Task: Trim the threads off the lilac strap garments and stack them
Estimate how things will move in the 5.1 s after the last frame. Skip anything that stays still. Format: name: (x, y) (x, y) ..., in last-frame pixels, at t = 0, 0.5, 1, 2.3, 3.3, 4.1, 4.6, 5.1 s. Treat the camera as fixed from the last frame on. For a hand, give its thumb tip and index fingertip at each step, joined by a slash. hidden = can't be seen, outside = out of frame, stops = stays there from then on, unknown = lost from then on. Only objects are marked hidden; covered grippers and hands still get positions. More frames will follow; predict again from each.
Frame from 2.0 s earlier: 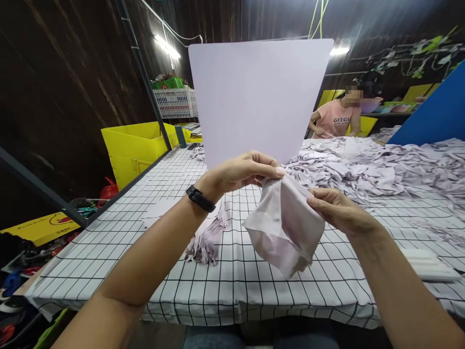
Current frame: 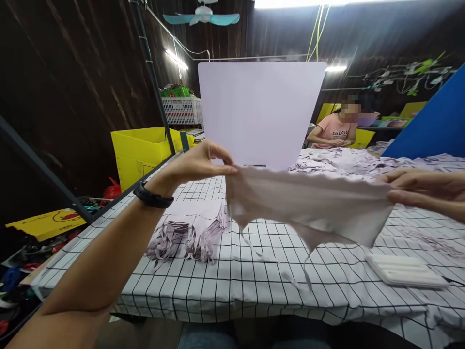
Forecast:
lilac strap garment: (309, 206) (360, 178) (311, 265) (257, 250) (263, 246) (265, 261) (265, 258) (258, 260)
orange-handled thread snips: hidden hidden hidden hidden (345, 348) hidden hidden (304, 270)
left hand: (241, 174)/(238, 173) (237, 133)/(248, 129) (235, 217)/(238, 203) (318, 288)/(316, 264) (293, 266)/(301, 267) (299, 284)/(302, 286) (299, 269)/(299, 267) (289, 252)/(293, 256)

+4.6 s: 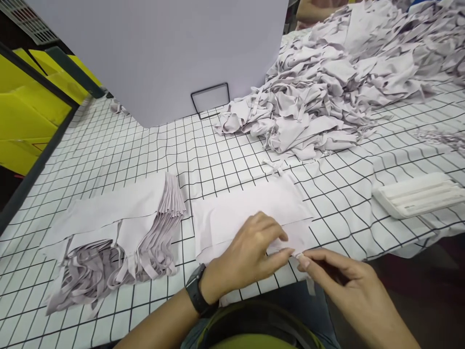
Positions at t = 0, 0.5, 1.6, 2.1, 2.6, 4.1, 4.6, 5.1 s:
lilac strap garment: (248, 213) (242, 213) (241, 214) (242, 214) (254, 225) (235, 224) (235, 224) (242, 223)
left hand: (291, 250)/(290, 247) (275, 218)/(281, 223) (279, 219)/(279, 231) (276, 223)/(277, 233) (214, 247)/(224, 244) unknown
right hand: (298, 258)/(297, 263) (288, 221)/(287, 233) (283, 215)/(289, 231) (280, 221)/(294, 243) (254, 323)/(251, 310) unknown

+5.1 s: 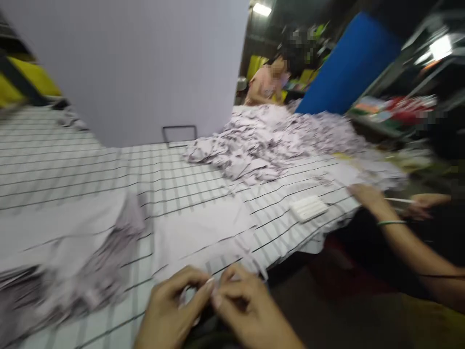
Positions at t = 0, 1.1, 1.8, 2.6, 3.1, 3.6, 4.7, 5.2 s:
lilac strap garment: (203, 236) (216, 229) (214, 227) (212, 227) (215, 231) (220, 227) (92, 231) outside
orange-handled thread snips: hidden (222, 280) (208, 264) (210, 273) hidden hidden hidden hidden
right hand: (209, 302)/(208, 321) (208, 255)/(213, 268) (197, 243)/(207, 254) (190, 256)/(205, 272) (239, 204)/(243, 206) (245, 201)/(247, 202) unknown

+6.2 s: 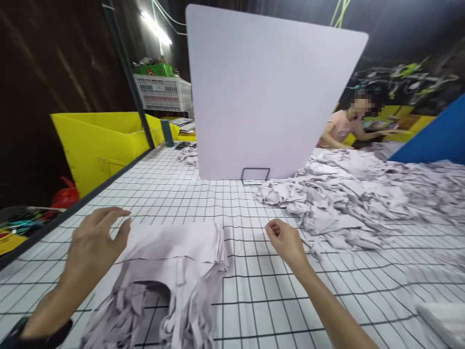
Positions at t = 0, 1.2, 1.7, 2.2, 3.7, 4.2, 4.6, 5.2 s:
lilac strap garment: hidden (370, 320) (336, 297) (326, 284) (340, 300) (395, 329) (345, 295) (346, 272)
left hand: (129, 219)/(135, 216) (392, 311)/(346, 288) (339, 259)/(309, 249) (292, 232)/(282, 232) (314, 232)/(293, 221) (391, 318)/(321, 234) (332, 257)/(329, 229) (357, 237)/(329, 189)
right hand: (266, 226)/(265, 231) (383, 258)/(368, 243) (346, 274)/(334, 258) (370, 260)/(349, 257) (356, 273)/(339, 275) (402, 286)/(364, 272) (381, 268)/(366, 267) (336, 299)/(322, 281)

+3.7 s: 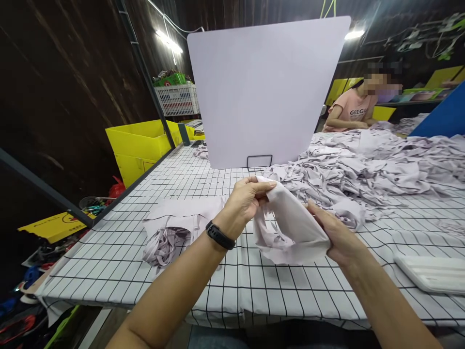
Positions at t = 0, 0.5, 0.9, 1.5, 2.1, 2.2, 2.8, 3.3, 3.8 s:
lilac strap garment: (291, 225) (318, 234) (295, 223) (293, 205) (302, 245) (307, 243) (318, 241) (333, 232) (326, 249)
left hand: (276, 185)/(263, 180) (311, 224)/(291, 191) (288, 200)/(289, 183) (290, 178)/(282, 154) (306, 232)/(291, 217) (320, 247)/(301, 222) (309, 232)/(305, 231) (276, 247)/(280, 241) (321, 212)/(324, 204)
right hand: (301, 207)/(298, 215) (314, 202)/(307, 206) (313, 199)/(316, 207) (288, 224)/(287, 220) (311, 209)/(311, 203) (313, 207)/(313, 202) (350, 202)/(358, 196) (375, 205)/(375, 194) (338, 212)/(328, 197)

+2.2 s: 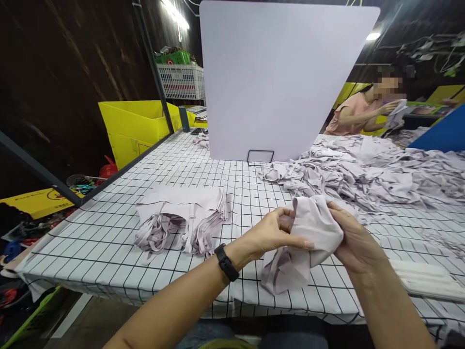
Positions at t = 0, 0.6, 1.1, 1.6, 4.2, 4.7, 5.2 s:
lilac strap garment: (305, 240) (316, 239) (331, 231) (324, 247) hidden (289, 260) (274, 242)
left hand: (321, 245)/(300, 219) (311, 230)/(307, 229) (274, 241)/(277, 236) (326, 211)/(327, 203) unknown
right hand: (316, 205)/(315, 201) (351, 204)/(360, 198) (374, 209)/(376, 199) (343, 212)/(332, 197) unknown

